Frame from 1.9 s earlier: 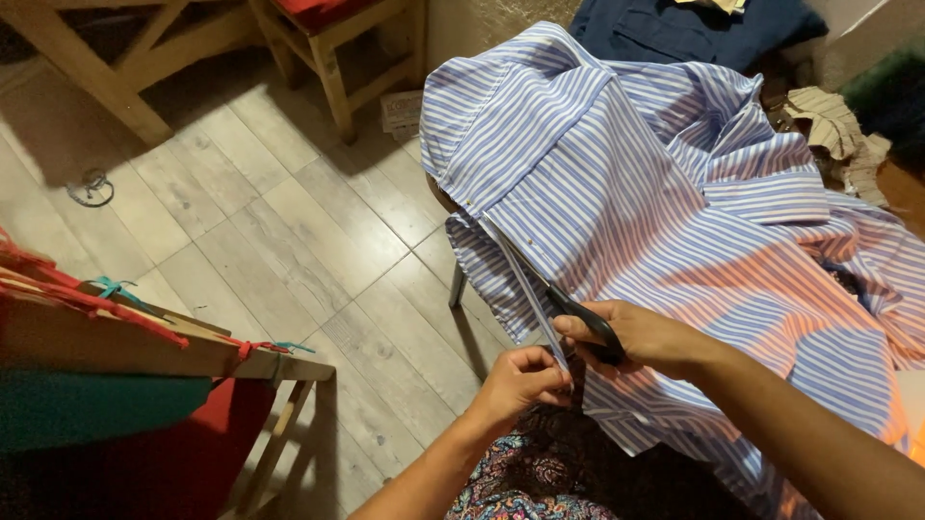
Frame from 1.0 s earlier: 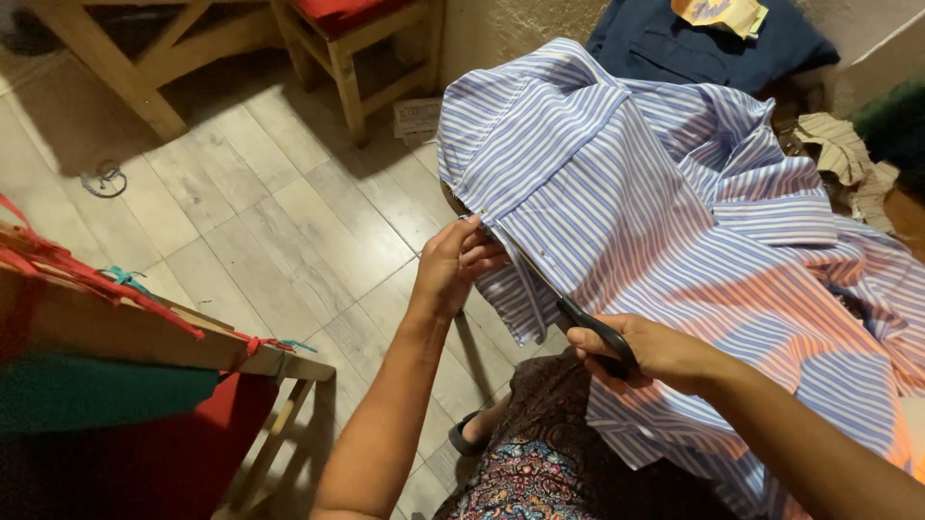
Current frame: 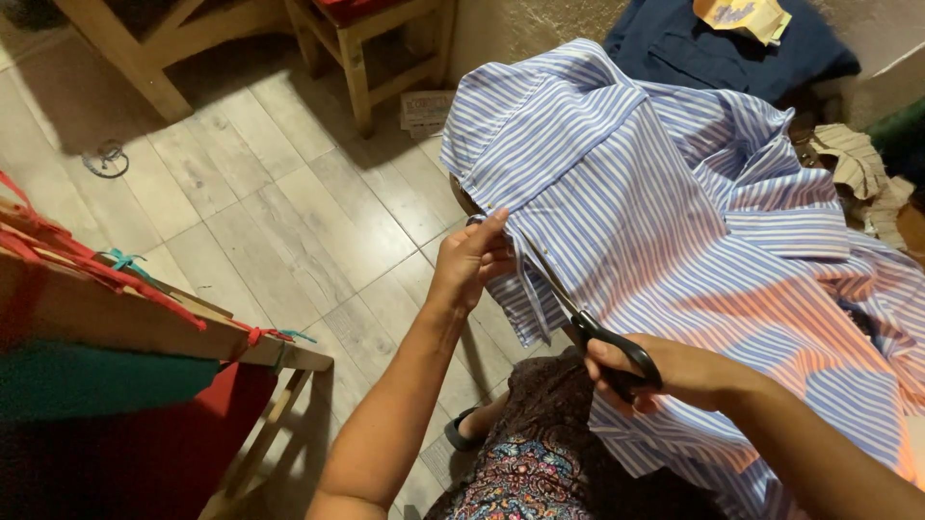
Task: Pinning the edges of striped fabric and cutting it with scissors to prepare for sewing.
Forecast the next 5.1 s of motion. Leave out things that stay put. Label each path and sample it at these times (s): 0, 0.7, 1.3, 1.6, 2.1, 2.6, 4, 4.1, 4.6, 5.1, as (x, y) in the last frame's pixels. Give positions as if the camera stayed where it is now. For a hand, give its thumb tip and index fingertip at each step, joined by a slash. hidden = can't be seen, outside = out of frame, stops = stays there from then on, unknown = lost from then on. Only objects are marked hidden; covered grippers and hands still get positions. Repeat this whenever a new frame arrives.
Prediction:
black-handled scissors: (587, 324) (594, 321) (607, 327) (693, 163) (768, 137) outside (636, 494) stops
blue and white striped shirt: (668, 257) (669, 259) (670, 257) (670, 262) (683, 261) (736, 306) (691, 338) stops
thin strip of striped fabric: (530, 295) (530, 295) (530, 295) (530, 295) (530, 295) hidden (589, 456) stops
left hand: (506, 213)/(501, 236) (481, 227)/(468, 224) (503, 197)/(488, 216) (499, 169)/(490, 185) (501, 157)/(498, 139) (636, 304)/(649, 282) (612, 419)/(599, 429) stops
right hand: (587, 346)/(597, 387) (595, 340)/(605, 384) (606, 358)/(617, 386) (650, 206)/(702, 187) (731, 188)/(746, 173) outside outside outside outside outside

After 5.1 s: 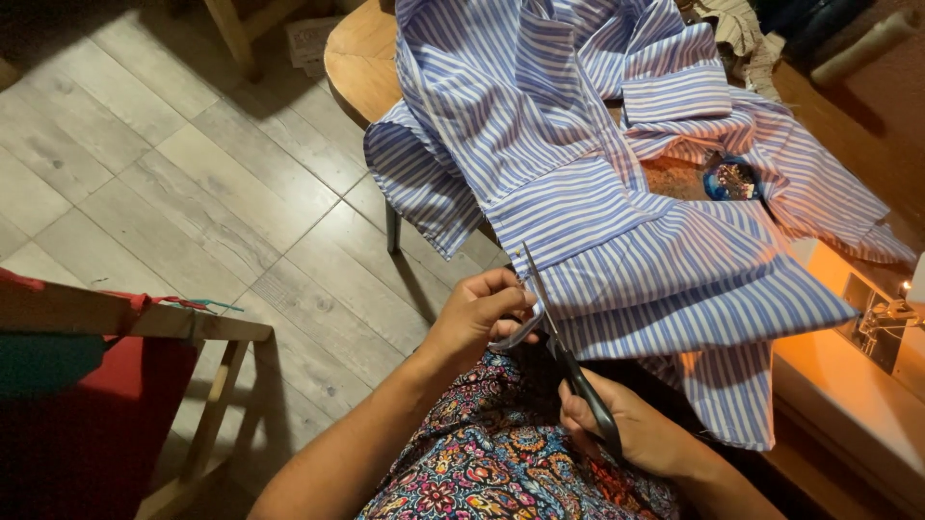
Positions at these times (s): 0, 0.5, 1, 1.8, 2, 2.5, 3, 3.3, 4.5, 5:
black-handled scissors: (565, 355) (569, 361) (568, 349) (560, 339) (559, 338) (555, 336) (547, 336) (545, 332) (535, 323) (534, 321)
thin strip of striped fabric: (520, 332) (521, 332) (514, 311) (513, 316) (514, 317) (513, 316) (508, 321) (510, 321) (505, 318) (502, 320)
left hand: (534, 295)/(523, 302) (535, 297)/(526, 301) (525, 270)/(516, 284) (524, 274)/(516, 290) (523, 276)/(513, 291) (521, 279)/(514, 292) (517, 282)/(509, 294) (515, 285)/(505, 296) stops
right hand: (563, 402)/(575, 414) (567, 403)/(581, 423) (576, 391)/(568, 405) (556, 377)/(571, 390) (557, 378)/(573, 388) (552, 378)/(562, 388) (543, 374)/(555, 388) (541, 373)/(554, 384) (530, 358)/(537, 375) (528, 352)/(537, 380)

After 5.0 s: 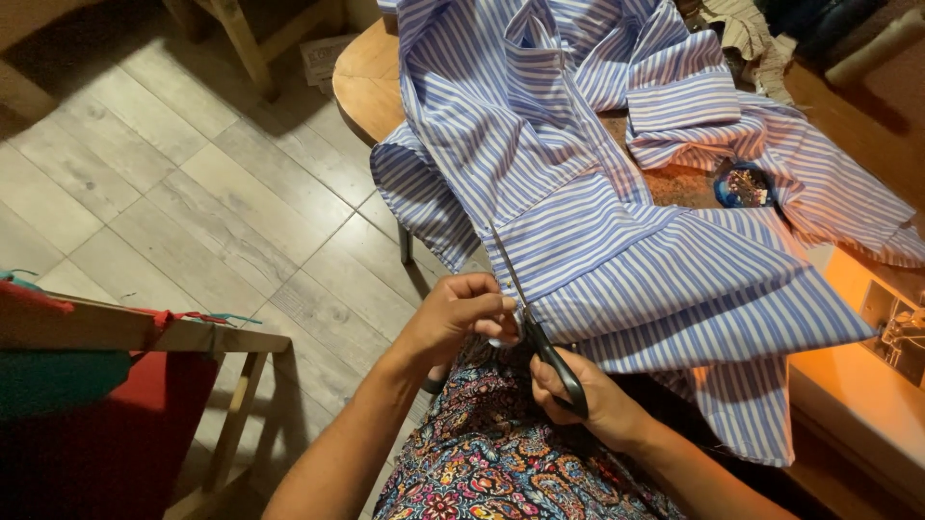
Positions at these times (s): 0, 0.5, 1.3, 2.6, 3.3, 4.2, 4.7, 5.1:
black-handled scissors: (536, 334) (534, 332) (535, 332) (705, 265) (710, 282) stops
thin strip of striped fabric: (506, 332) (505, 306) (506, 305) (502, 302) (503, 286) (508, 301) stops
left hand: (516, 303)/(505, 312) (501, 262)/(496, 276) (504, 263)/(496, 279) (499, 264)/(483, 276) stops
right hand: (532, 365)/(543, 392) (531, 368)/(542, 389) (531, 365)/(542, 390) (716, 292)/(752, 290) (506, 296)/(514, 280) (517, 322)/(525, 327) (549, 252)/(557, 248) (541, 251)/(551, 248)

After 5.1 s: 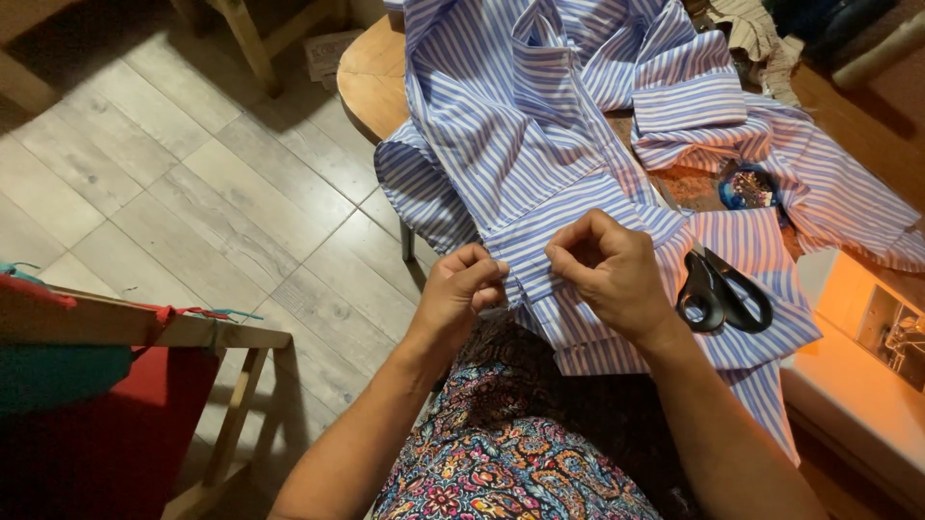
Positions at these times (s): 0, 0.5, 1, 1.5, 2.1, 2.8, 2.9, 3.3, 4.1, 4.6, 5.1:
thin strip of striped fabric: (513, 298) (512, 297) (510, 297) (512, 299) (512, 298) (510, 303) (510, 303) (517, 339) (455, 268) (450, 261) (458, 245)
left hand: (507, 266)/(494, 271) (507, 266)/(492, 270) (507, 266)/(494, 273) (519, 265)/(497, 271) (519, 266)/(496, 268) (495, 271)/(501, 269) (492, 289)/(503, 283) (522, 346)/(535, 339) (456, 264)/(478, 271) (479, 270)/(466, 252) (493, 259)/(487, 243)
right hand: (546, 250)/(557, 247) (540, 255)/(551, 251) (527, 262)/(540, 262) (536, 256)/(544, 255) (544, 252)/(553, 248) (544, 262)/(549, 252) (547, 267)/(546, 256) (534, 315)/(518, 273) (499, 288)/(509, 255) (498, 270)/(517, 258) (502, 260)/(518, 249)

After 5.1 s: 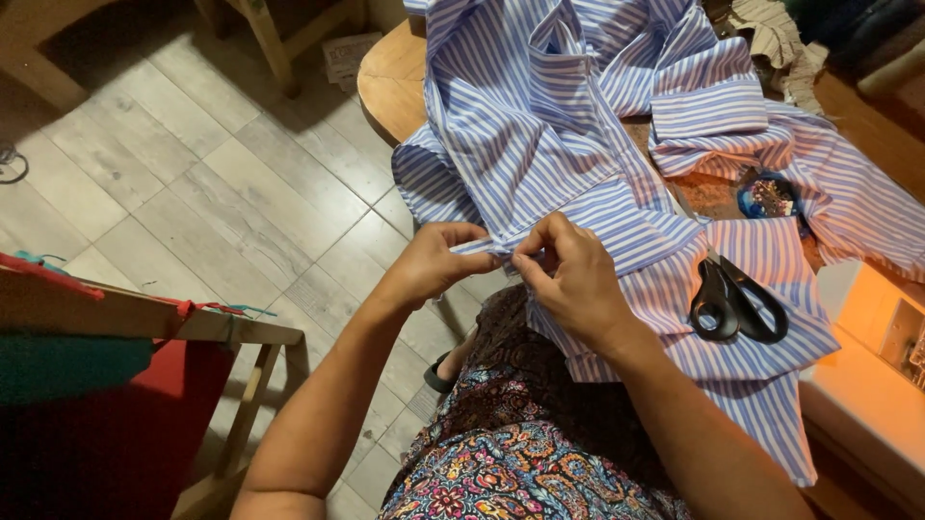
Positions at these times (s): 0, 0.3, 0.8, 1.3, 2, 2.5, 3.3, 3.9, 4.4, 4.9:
thin strip of striped fabric: (470, 247) (471, 241) (469, 235) (471, 232) (465, 227) (445, 161) (400, 85) hidden hidden hidden
left hand: (505, 262)/(499, 245) (507, 253)/(502, 247) (496, 242)/(493, 250) (494, 240)/(488, 251) (489, 238)/(485, 237) (450, 169)/(448, 167) (443, 40)/(421, 52) (350, 27)/(309, 2) (438, 36)/(437, 46) (412, 22)/(413, 33)
right hand: (514, 263)/(529, 252) (514, 259)/(529, 250) (503, 272)/(515, 269) (510, 273)/(525, 262) (513, 258)/(522, 278) (514, 259)/(522, 279) (507, 263)/(512, 283) (505, 265)/(504, 279) stops

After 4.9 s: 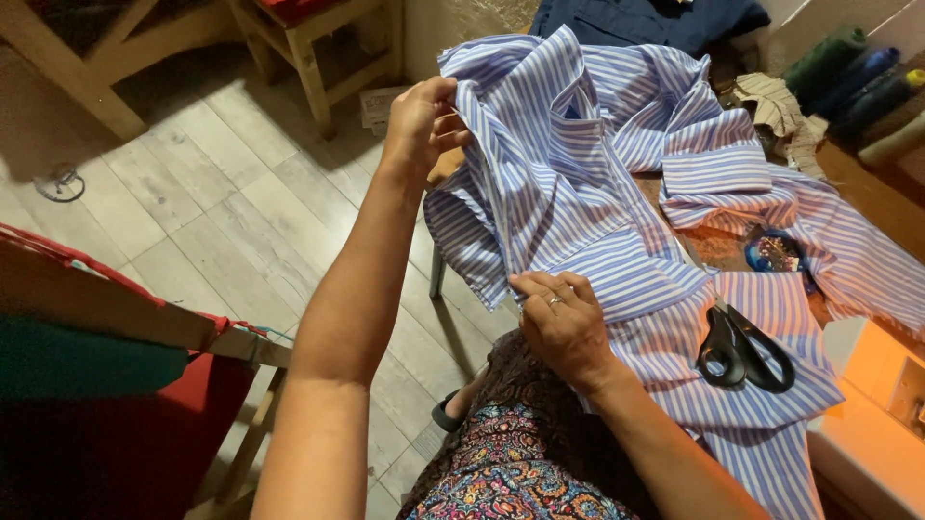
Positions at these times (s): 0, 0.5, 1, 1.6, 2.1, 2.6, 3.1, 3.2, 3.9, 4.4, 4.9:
black-handled scissors: (737, 342) (737, 342) (737, 342) (737, 342) (737, 342) (737, 342) (737, 342) (737, 342) (727, 334) (777, 355) (595, 419)
left hand: (454, 83)/(454, 92) (471, 120)/(448, 129) (473, 140)/(468, 147) (501, 278)/(498, 286) (520, 288)/(519, 290) (502, 275)/(514, 281) (524, 286)/(517, 290) (524, 286)/(517, 290) (519, 283)/(515, 292) stops
right hand: (526, 297)/(521, 303) (527, 299)/(523, 305) (523, 297)/(529, 310) (531, 297)/(537, 313) (534, 297)/(537, 313) (529, 297)/(535, 311) (528, 297)/(534, 313) (527, 299)/(532, 312) (735, 338)/(743, 328) (780, 398)/(823, 375) (610, 466)/(586, 417)

